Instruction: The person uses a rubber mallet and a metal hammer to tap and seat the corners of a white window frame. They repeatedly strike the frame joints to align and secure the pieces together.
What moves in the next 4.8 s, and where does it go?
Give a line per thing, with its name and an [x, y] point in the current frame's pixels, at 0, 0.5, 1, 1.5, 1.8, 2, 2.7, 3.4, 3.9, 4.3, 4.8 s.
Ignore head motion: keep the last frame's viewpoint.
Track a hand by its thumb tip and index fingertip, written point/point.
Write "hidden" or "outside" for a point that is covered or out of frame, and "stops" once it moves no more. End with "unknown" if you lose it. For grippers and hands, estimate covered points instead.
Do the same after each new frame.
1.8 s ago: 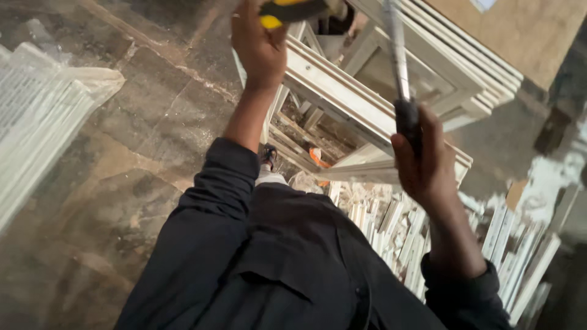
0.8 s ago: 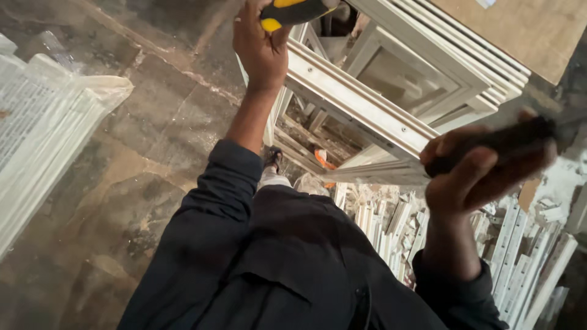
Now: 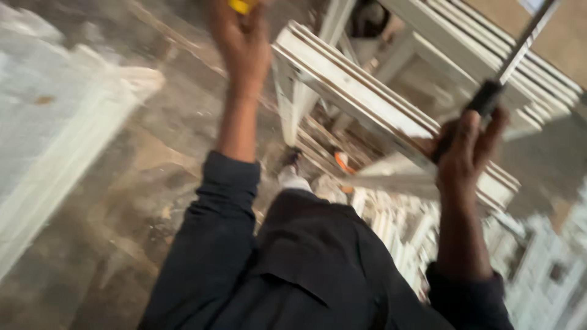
yellow and black chisel: [242, 5] [372, 54] [373, 50] [368, 45] [366, 48] [369, 47] [372, 53] [365, 56] [362, 56] [357, 49] [359, 44]
red-tipped metal mallet: [509, 66] [500, 56] [498, 61] [509, 58] [508, 60] [509, 59] [508, 59] [501, 63] [490, 62] [496, 67] [504, 68]
white window frame: [376, 124] [380, 127] [378, 126] [378, 123] [376, 121] [375, 121] [380, 120] [380, 122] [387, 130] stops
left hand: [263, 3]/outside [366, 57]/[373, 26] [369, 54]/[368, 23] [363, 44]/[358, 22] [352, 36]/[356, 22] [352, 35]/[355, 21] [356, 31]/[362, 22] [370, 35]/[358, 27] [358, 52]/[350, 31] [353, 49]/[346, 25] [357, 42]/[346, 23]
right hand: [474, 116]/[486, 105] [466, 115]/[471, 106] [466, 122]/[472, 110] [474, 123]/[480, 108] [474, 121]/[481, 110] [476, 118]/[482, 109] [477, 116]/[484, 107] [469, 119]/[476, 107] [458, 127]/[470, 108] [457, 137]/[472, 114] [464, 137]/[474, 114]

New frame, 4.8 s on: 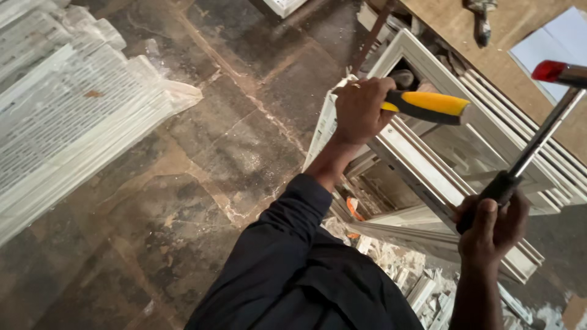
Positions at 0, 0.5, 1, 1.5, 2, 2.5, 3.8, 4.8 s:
yellow and black chisel: [402, 103] [397, 106] [382, 100] [384, 102] [382, 96] [370, 89] [391, 88] [382, 90]
red-tipped metal mallet: [534, 148] [504, 190] outside [579, 275] [566, 286] [575, 227] [523, 244] [471, 165]
white window frame: [417, 183] [422, 180] [424, 184] [424, 184] [424, 184] [424, 184] [420, 169] [425, 170]
left hand: [399, 101]/[394, 84] [394, 100]/[387, 86] [386, 96]/[375, 82] [382, 95]/[375, 83] [382, 94]/[374, 78] [375, 87]/[364, 74] [395, 88]/[382, 70] [391, 86]/[382, 74]
right hand: [490, 204]/[501, 185] [447, 230]/[471, 217] [492, 262]/[509, 252] [495, 254]/[494, 245] [502, 268]/[544, 262] [477, 249]/[517, 244] [475, 225]/[497, 229] [445, 214]/[475, 200]

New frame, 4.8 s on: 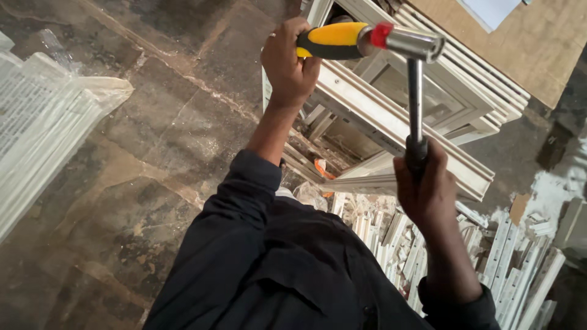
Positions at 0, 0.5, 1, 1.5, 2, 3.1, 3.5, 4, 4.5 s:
yellow and black chisel: [314, 43] [311, 44] [309, 41] [320, 39] [344, 32] [350, 46] [342, 44] [333, 37] [255, 31]
red-tipped metal mallet: [415, 105] [408, 109] [488, 138] [412, 117] [511, 88] [518, 77] [432, 106] [428, 117] [489, 93]
white window frame: [369, 124] [368, 120] [366, 123] [359, 123] [371, 124] [368, 124] [370, 113] [366, 115] [363, 109]
left hand: [322, 37]/[309, 25] [317, 39]/[301, 26] [313, 40]/[299, 26] [325, 36]/[312, 24] [344, 40]/[326, 15] [348, 51]/[346, 23] [348, 43]/[337, 23] [339, 37]/[324, 20] [264, 22]/[257, 18]
right hand: [400, 160]/[424, 140] [395, 166]/[414, 142] [425, 174]/[458, 158] [396, 172]/[421, 150] [462, 115]/[490, 102] [471, 113]/[494, 98] [408, 165]/[426, 143] [401, 171]/[418, 155] [434, 140]/[454, 125]

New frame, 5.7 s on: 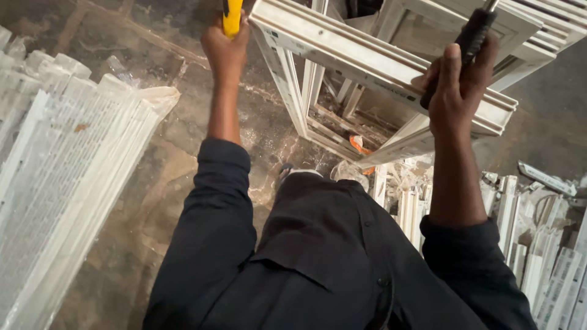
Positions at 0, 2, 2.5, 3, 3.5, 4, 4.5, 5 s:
yellow and black chisel: [232, 16] [226, 147] [216, 169] [228, 153] [244, 169] [180, 92] [239, 216] [252, 122]
red-tipped metal mallet: [482, 20] hidden hidden hidden [508, 16] outside outside outside
white window frame: [369, 75] hidden hidden [391, 74] [385, 81] [380, 69] [391, 42] [412, 8]
left hand: [247, 13]/[240, 11] [228, 152]/[227, 148] [213, 171]/[212, 167] [227, 158]/[224, 153] [246, 176]/[242, 171] [198, 82]/[194, 85] [248, 218]/[234, 218] [263, 118]/[251, 117]

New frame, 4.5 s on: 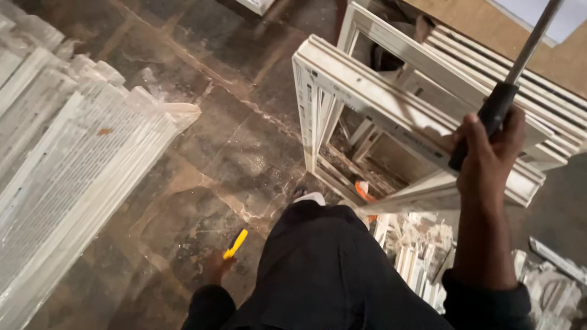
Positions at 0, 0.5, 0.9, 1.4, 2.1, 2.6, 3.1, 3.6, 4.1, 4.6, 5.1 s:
yellow and black chisel: [233, 248] [262, 161] [263, 119] [280, 129] [302, 136] [250, 134] outside outside outside [382, 61] [376, 77]
red-tipped metal mallet: [518, 66] [547, 77] [541, 85] [536, 61] [504, 85] [495, 91] [520, 76] [514, 82] [500, 87] [493, 91] [501, 89]
white window frame: [399, 126] [425, 92] [450, 74] [448, 60] [392, 141] [396, 142] [404, 125] [401, 132] [400, 131] [395, 138] [395, 137]
left hand: [242, 252]/[229, 249] [272, 159]/[261, 156] [278, 115]/[270, 109] [291, 131]/[282, 124] [306, 144]/[301, 126] [260, 131]/[259, 137] outside outside outside [378, 71]/[405, 45] [377, 90]/[399, 58]
right hand: [467, 119]/[485, 111] [525, 81]/[544, 71] [553, 52]/[552, 48] [546, 28]/[544, 38] [454, 141]/[472, 127] [453, 141]/[467, 131] [473, 124]/[489, 110] [467, 131]/[483, 120] [458, 133]/[476, 118] [451, 140]/[465, 130] [450, 140]/[467, 131]

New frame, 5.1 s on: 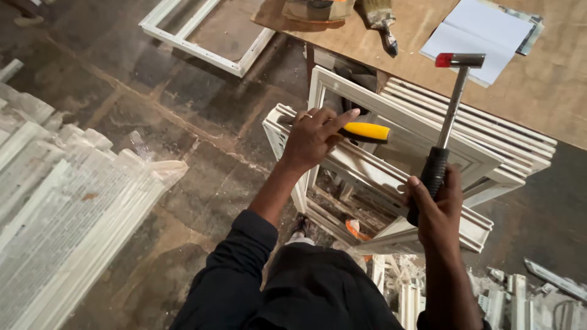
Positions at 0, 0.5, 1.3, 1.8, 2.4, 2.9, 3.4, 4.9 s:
yellow and black chisel: [339, 127] [340, 135] [343, 144] [337, 143] [331, 142] [333, 139] [339, 138] [347, 120]
red-tipped metal mallet: [447, 130] [444, 136] [482, 147] [470, 147] [452, 146] [451, 142] [483, 164] [477, 135]
left hand: [343, 138]/[356, 111] [342, 143]/[348, 122] [345, 147]/[348, 131] [337, 148]/[342, 130] [336, 151]/[330, 131] [336, 146]/[332, 125] [343, 144]/[336, 122] [362, 128]/[354, 107]
right hand: [414, 177]/[427, 167] [413, 179]/[428, 169] [439, 194]/[457, 176] [428, 195]/[447, 177] [415, 192]/[432, 173] [416, 188]/[432, 171] [440, 215]/[445, 187] [436, 163]/[445, 161]

